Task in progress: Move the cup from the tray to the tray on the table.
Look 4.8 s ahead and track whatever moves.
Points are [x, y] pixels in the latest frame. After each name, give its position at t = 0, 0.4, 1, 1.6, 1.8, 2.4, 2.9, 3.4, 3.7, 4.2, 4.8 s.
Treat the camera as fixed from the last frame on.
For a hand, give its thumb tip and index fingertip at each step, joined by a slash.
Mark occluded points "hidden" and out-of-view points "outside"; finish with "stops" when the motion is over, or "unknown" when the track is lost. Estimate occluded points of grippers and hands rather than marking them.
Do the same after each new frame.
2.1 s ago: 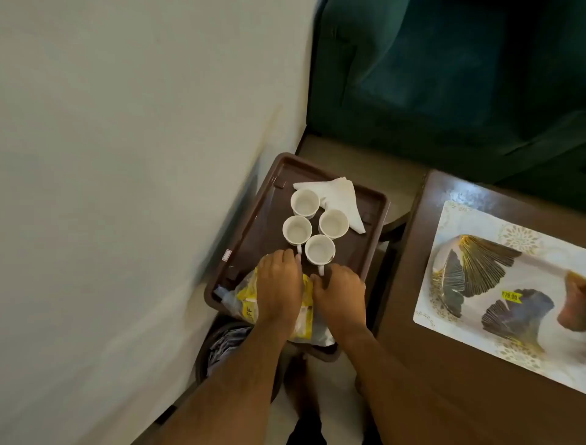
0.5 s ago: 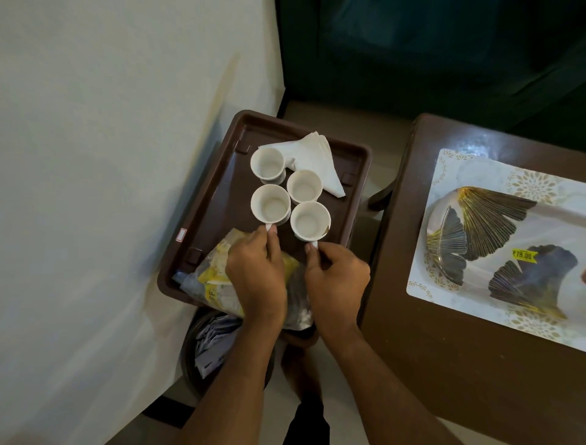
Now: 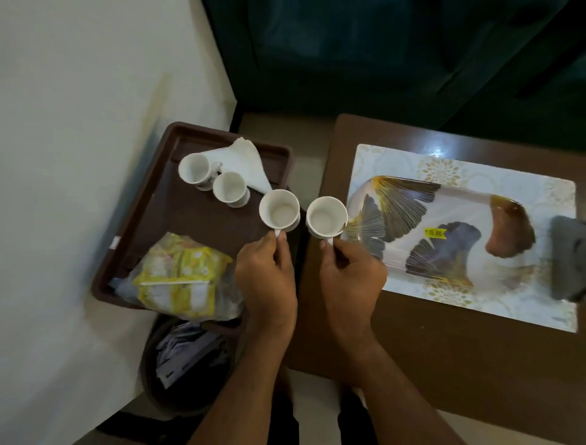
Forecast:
white ceramic cup: [279, 210] [387, 230] [424, 241] stops
white ceramic cup: [327, 217] [436, 243] [465, 251] stops
white ceramic cup: [196, 171] [196, 171] [196, 171] [196, 171] [196, 171] [196, 171] [196, 171] [196, 171] [205, 166] [214, 173] [203, 191]
left hand: [274, 233]/[279, 252] [391, 252]/[386, 252] [429, 262]/[427, 266] [429, 260]/[426, 267] [429, 260]/[425, 265] [433, 262]/[423, 261] [355, 220]/[337, 206] [214, 176]/[203, 166] [196, 164]/[192, 149] [206, 165]/[210, 146] [172, 189]/[171, 173]
right hand: [326, 243]/[324, 246] [434, 265]/[430, 268] [468, 273]/[462, 279] [468, 270]/[464, 272] [468, 269]/[464, 273] [471, 270]/[478, 270] [381, 233]/[395, 221] [255, 187]/[255, 172] [242, 178]/[230, 161] [243, 177]/[223, 163] [251, 187]/[245, 183]

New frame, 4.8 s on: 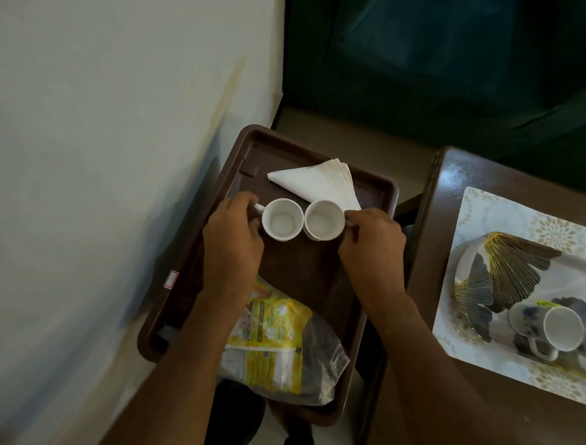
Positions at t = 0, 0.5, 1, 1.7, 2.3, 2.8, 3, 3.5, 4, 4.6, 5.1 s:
white ceramic cup: [282, 220] [283, 226] [292, 224] [435, 245] [573, 263] [550, 268] [546, 267] [568, 268] [563, 275] stops
white ceramic cup: [324, 220] [325, 222] [339, 224] [501, 253] outside outside outside outside outside outside outside
left hand: [254, 219]/[255, 198] [274, 249]/[271, 258] [294, 249]/[292, 248] [448, 281]/[440, 276] [583, 288]/[562, 293] [557, 282]/[542, 289] [548, 278]/[537, 287] outside/[570, 241] [559, 294]/outside outside/[567, 249] outside/[568, 253]
right hand: [354, 230]/[343, 222] [339, 243]/[337, 251] [349, 246]/[347, 249] [515, 282]/[510, 281] outside outside outside outside outside outside outside

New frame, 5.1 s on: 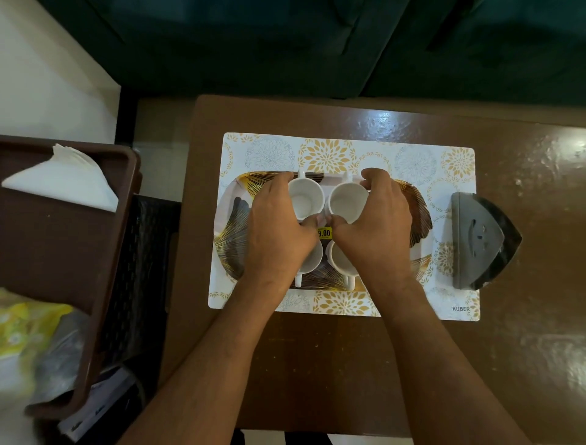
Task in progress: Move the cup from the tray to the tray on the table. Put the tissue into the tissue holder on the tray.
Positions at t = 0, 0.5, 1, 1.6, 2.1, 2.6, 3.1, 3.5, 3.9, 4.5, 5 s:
white ceramic cup: [311, 257] [311, 257] [299, 251] stops
white ceramic cup: [340, 260] [340, 260] [350, 253] stops
folded white tissue: [65, 179] [65, 179] [65, 179] [65, 179] [65, 179] [65, 179] [65, 179] [58, 174] [60, 181] [56, 199] [75, 210]
left hand: [323, 213]/[294, 174] [324, 206]/[290, 171] [320, 268]/[284, 232] [315, 269]/[287, 232] [318, 270]/[285, 226] [223, 250]/[181, 207] [67, 230]/[31, 201] [58, 211]/[43, 195] [61, 208]/[58, 199] [28, 206]/[39, 199] [47, 215]/[61, 205]
right hand: [330, 216]/[366, 172] [330, 210]/[375, 167] [330, 263]/[370, 230] [331, 266]/[360, 238] [331, 266]/[369, 232] [247, 246]/[290, 205] [76, 216]/[106, 176] [76, 180]/[93, 160] [91, 185]/[96, 167] [73, 205]/[84, 181] [71, 209]/[86, 193]

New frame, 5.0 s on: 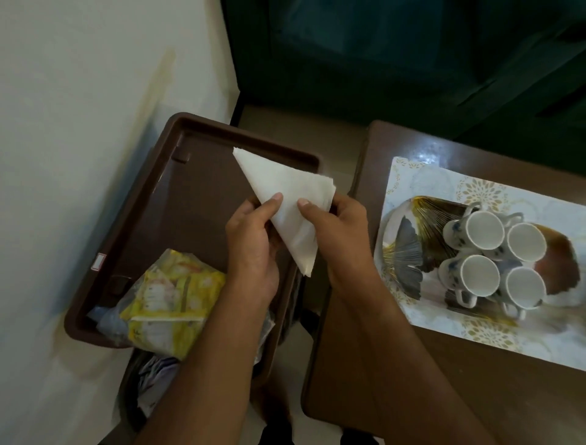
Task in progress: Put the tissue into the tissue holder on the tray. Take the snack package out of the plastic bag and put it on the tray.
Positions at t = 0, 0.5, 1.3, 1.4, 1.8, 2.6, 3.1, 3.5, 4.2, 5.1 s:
folded white tissue: [291, 197] [419, 243] outside outside outside outside outside hidden hidden hidden
clear plastic zip bag: [174, 307] [174, 307] [174, 307] [174, 307] [174, 307] [174, 307] [174, 307] [174, 307] [174, 307] [217, 288]
yellow soya chunks packet: [172, 305] [172, 305] [172, 305] [172, 305] [172, 305] [172, 305] [172, 305] [172, 305] [172, 305] [209, 281]
left hand: [280, 198]/[279, 191] [398, 230]/[401, 230] outside outside outside outside outside outside [283, 276]/[270, 245] [175, 278]/[145, 261]
right hand: [304, 197]/[308, 185] [442, 235]/[446, 222] outside outside outside outside outside outside [326, 270]/[328, 245] [187, 294]/[222, 263]

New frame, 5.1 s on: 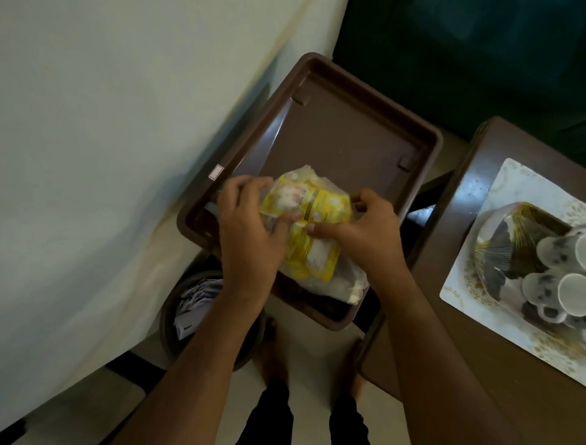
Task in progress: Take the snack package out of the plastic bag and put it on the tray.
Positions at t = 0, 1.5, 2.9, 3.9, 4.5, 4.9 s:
clear plastic zip bag: [307, 234] [288, 208] [312, 197] [320, 235] [286, 217] [324, 222]
yellow soya chunks packet: hidden [278, 192] [317, 169] [347, 131] stops
yellow soya chunks packet: [307, 225] hidden hidden [333, 180] stops
left hand: [299, 208]/[272, 184] [237, 186]/[240, 208] [291, 185]/[309, 171] [306, 209]/[303, 202] [273, 220]/[267, 144] [283, 229]/[268, 235]
right hand: [306, 225]/[340, 208] [374, 205]/[389, 171] [347, 194]/[350, 195] [388, 223]/[399, 211] [316, 250]/[345, 180] [371, 217]/[367, 197]

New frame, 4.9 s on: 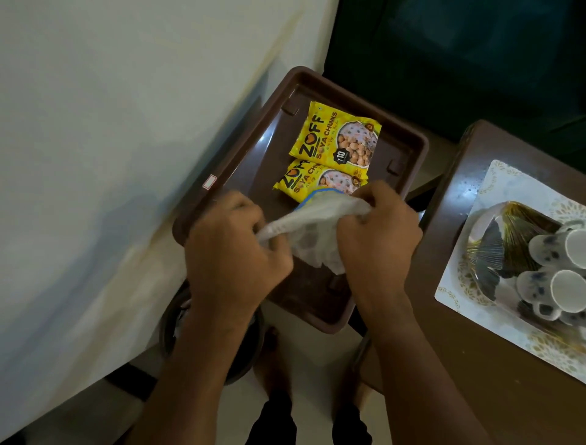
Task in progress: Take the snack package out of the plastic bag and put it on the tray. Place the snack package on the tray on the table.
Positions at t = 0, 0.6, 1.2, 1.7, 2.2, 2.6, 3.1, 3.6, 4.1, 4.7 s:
clear plastic zip bag: [316, 228] [276, 243] [209, 302] [215, 322] [225, 323] [218, 301] [218, 301] [218, 301] hidden hidden
yellow soya chunks packet: [319, 182] [319, 182] [319, 182] [319, 182] [319, 182] [319, 182] [319, 182] [319, 189] [305, 194] [302, 219]
left hand: [273, 234]/[257, 240] [236, 220]/[267, 226] [189, 303]/[169, 292] [210, 346]/[201, 322] [214, 359]/[203, 337] [200, 328]/[181, 308] [221, 272]/[189, 238] [298, 198]/[270, 192] [299, 193]/[292, 163] [290, 229]/[293, 179]
right hand: [358, 220]/[353, 201] [286, 236]/[296, 212] [195, 320]/[197, 277] [228, 329]/[215, 316] [233, 334]/[231, 323] [206, 341]/[201, 311] [231, 281]/[229, 239] [328, 231]/[333, 195] [311, 207]/[324, 183] [312, 189]/[323, 192]

